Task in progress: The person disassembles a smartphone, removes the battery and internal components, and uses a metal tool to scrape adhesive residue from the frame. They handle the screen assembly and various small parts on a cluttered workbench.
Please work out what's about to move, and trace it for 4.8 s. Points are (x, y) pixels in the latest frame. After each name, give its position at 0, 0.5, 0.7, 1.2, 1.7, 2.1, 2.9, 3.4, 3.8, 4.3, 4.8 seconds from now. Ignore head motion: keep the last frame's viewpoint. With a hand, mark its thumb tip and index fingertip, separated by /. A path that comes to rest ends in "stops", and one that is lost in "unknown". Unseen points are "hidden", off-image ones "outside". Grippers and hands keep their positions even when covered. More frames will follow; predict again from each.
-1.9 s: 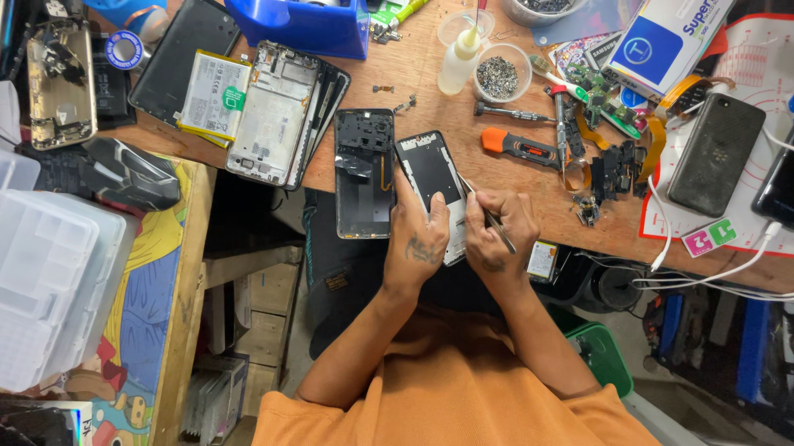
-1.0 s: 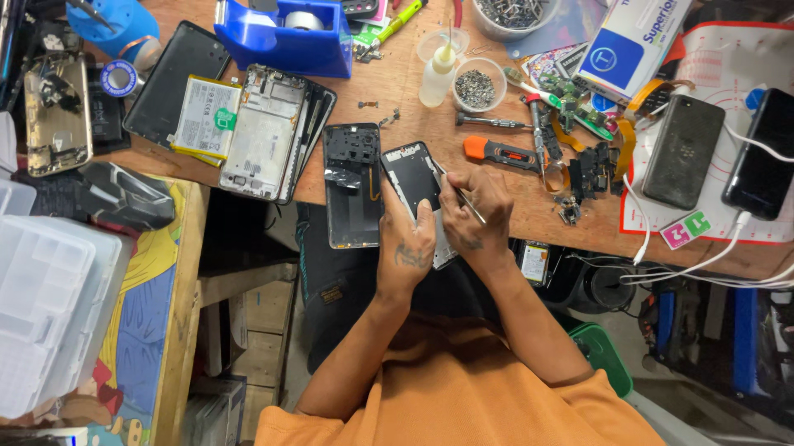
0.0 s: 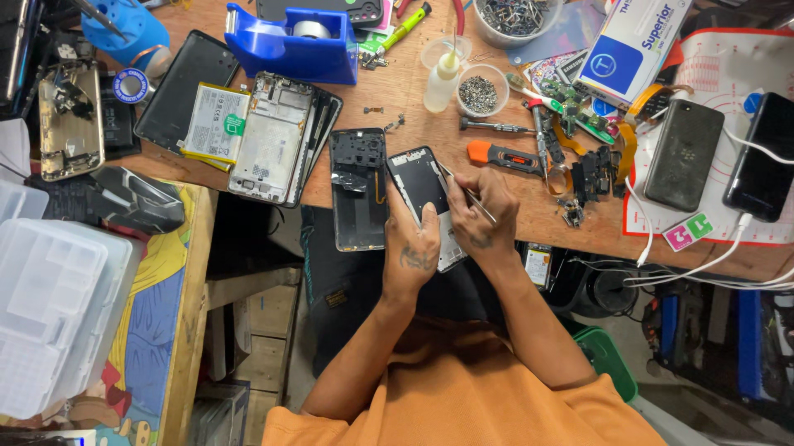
silver and black phone frame: (428, 207) (427, 206) (427, 208) (438, 218) (448, 256) (446, 264) (428, 232) (402, 220) stops
metal tweezers: (469, 195) (460, 180) (470, 197) (487, 179) (519, 198) (521, 200) (523, 211) (511, 232) (489, 237) (484, 234) (483, 234)
left hand: (428, 205)/(391, 168) (429, 206)/(393, 170) (428, 205)/(392, 168) (436, 215)/(402, 174) (441, 255)/(438, 206) (440, 260)/(443, 212) (441, 232)/(448, 201) (425, 217)/(403, 183) stops
right hand: (454, 179)/(467, 188) (444, 167)/(456, 172) (453, 179)/(462, 184) (462, 166)/(467, 166) (495, 191)/(504, 191) (497, 201)/(501, 197) (492, 203)/(500, 191) (499, 211)/(482, 190) (475, 220)/(479, 214) (469, 215)/(476, 217) (467, 214)/(474, 216)

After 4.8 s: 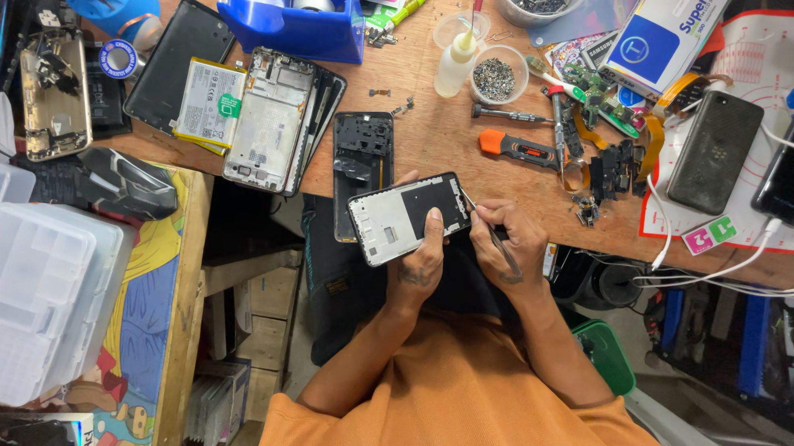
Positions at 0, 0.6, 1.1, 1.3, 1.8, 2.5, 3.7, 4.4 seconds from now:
silver and black phone frame: (409, 219) (408, 217) (408, 217) (407, 216) (406, 218) (400, 212) (408, 244) (408, 234)
metal tweezers: (491, 233) (488, 225) (491, 229) (493, 227) (484, 220) (505, 207) (511, 212) (499, 220)
left hand: (436, 212)/(414, 176) (433, 211)/(417, 178) (434, 211)/(417, 178) (431, 210)/(415, 179) (433, 214)/(417, 181) (427, 208)/(415, 175) (441, 247)/(428, 200) (435, 238)/(426, 201)
right hand: (475, 212)/(483, 214) (471, 202)/(479, 203) (474, 208)/(481, 209) (476, 207)/(480, 207) (468, 200)/(477, 198) (480, 192)/(480, 189) (471, 205)/(470, 200) (472, 200)/(485, 206)

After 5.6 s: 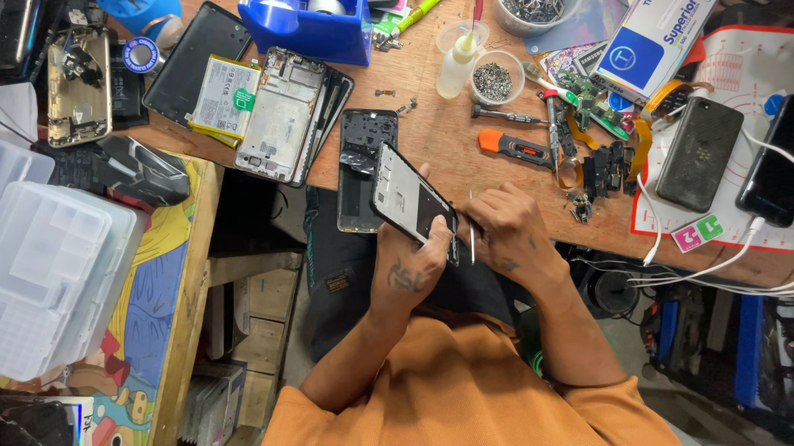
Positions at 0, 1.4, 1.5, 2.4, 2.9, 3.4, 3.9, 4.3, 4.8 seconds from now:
silver and black phone frame: (414, 203) (410, 184) (422, 161) (416, 153) stops
metal tweezers: (471, 228) (497, 219) (499, 219) (485, 242) (477, 251) (470, 251) (470, 248) (466, 230) (471, 251)
left hand: (442, 221)/(432, 177) (435, 191)/(435, 194) (445, 193)/(440, 171) (438, 197)/(415, 163) (437, 199)/(422, 174) (440, 195)/(432, 183) (440, 197)/(433, 187) stops
right hand: (464, 219)/(466, 212) (470, 204)/(470, 203) (471, 200)/(469, 200) (476, 229)/(477, 224) (471, 237)/(471, 231) (461, 240)/(465, 236) (461, 234)/(464, 228) (456, 219)/(460, 214) (463, 241)/(464, 230)

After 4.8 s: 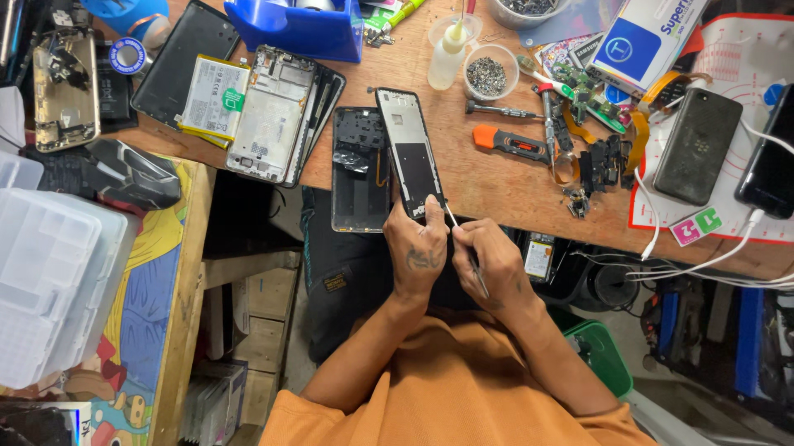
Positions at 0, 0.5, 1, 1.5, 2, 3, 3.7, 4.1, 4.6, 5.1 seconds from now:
metal tweezers: (468, 250) (478, 240) (477, 241) (473, 240) (463, 221) (468, 227) (461, 201) (467, 235) (458, 203) (457, 199)
right hand: (460, 240)/(461, 229) (467, 222)/(470, 218) (469, 223)/(472, 220) (466, 222)/(469, 220) (455, 205)/(461, 201) (459, 210)/(463, 206) (451, 187)/(456, 183) (457, 217)/(462, 215) (448, 191)/(452, 182) (447, 186)/(452, 180)

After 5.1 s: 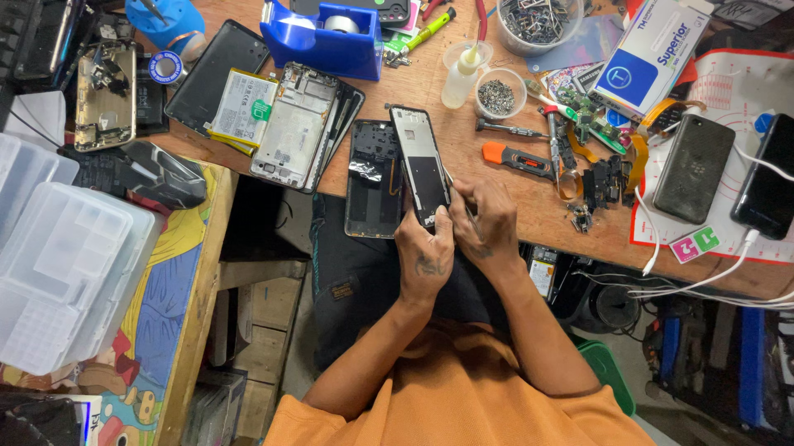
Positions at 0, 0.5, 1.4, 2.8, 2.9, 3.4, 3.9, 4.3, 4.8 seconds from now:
metal tweezers: (464, 204) (461, 193) (453, 172) hidden hidden (470, 181) (464, 184) (465, 185) (458, 180)
left hand: (443, 208)/(440, 192) (440, 206)/(433, 187) (442, 207)/(440, 206) (442, 208)/(434, 195) (443, 209)/(441, 207) (441, 209)/(439, 203) (442, 206)/(434, 195) (442, 208)/(436, 200) (442, 210)/(441, 211)
right hand: (455, 191)/(460, 186) (451, 180)/(453, 176) (443, 158)/(447, 153) (447, 181)/(441, 159) (447, 182)/(433, 163) (453, 172)/(464, 169) (449, 173)/(464, 174) (449, 172)/(463, 175) (443, 169)/(458, 174)

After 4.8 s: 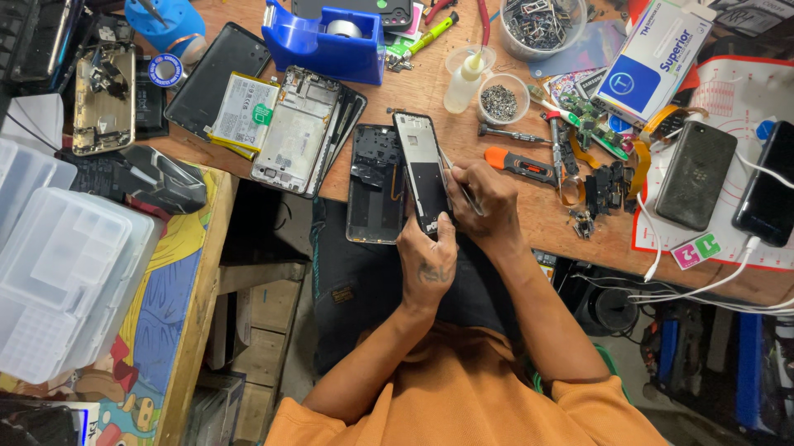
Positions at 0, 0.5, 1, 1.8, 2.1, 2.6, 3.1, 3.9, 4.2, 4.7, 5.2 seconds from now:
silver and black phone frame: (423, 171) (421, 170) (424, 170) (423, 170) (426, 202) (416, 212) (426, 173) (425, 167) (428, 165) (422, 167) (417, 167)
metal tweezers: (462, 183) (462, 190) (461, 180) (456, 157) (480, 189) (494, 226) (495, 226) (495, 223) (485, 229) (482, 215) (480, 217)
left hand: (446, 213)/(444, 215) (443, 210)/(436, 201) (446, 212)/(445, 215) (445, 212)/(443, 219) (433, 244)/(439, 253) (403, 228)/(414, 242) (428, 172)/(411, 173) (435, 168)/(426, 138) (443, 167)/(428, 136) (437, 167)/(419, 134) (429, 167)/(416, 133)
right hand: (447, 173)/(461, 178) (449, 181)/(459, 180) (449, 169)/(457, 168) (442, 146)/(452, 144) (462, 176)/(471, 173) (477, 217)/(489, 218) (478, 215)/(489, 216) (480, 213)/(490, 214) (473, 218)/(482, 216) (465, 202)/(477, 202) (466, 206)/(482, 209)

